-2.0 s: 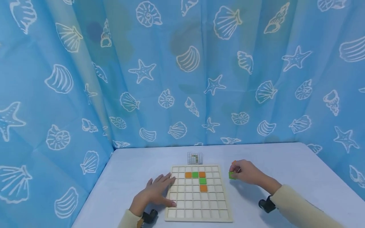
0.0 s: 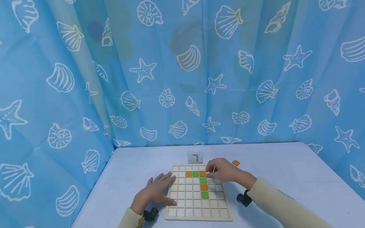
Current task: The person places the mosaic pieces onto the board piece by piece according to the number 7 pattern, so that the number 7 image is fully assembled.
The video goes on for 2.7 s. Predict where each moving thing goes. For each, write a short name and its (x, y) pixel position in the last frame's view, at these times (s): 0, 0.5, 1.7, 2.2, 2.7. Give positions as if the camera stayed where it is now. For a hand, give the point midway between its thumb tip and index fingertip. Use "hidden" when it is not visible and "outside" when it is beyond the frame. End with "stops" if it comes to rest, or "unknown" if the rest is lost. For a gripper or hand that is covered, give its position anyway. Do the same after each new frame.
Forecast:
orange square mosaic tile: (236, 163) hidden (233, 160) (216, 176) (206, 203)
right hand: (208, 172) (226, 158) (232, 160) (217, 172) (207, 197)

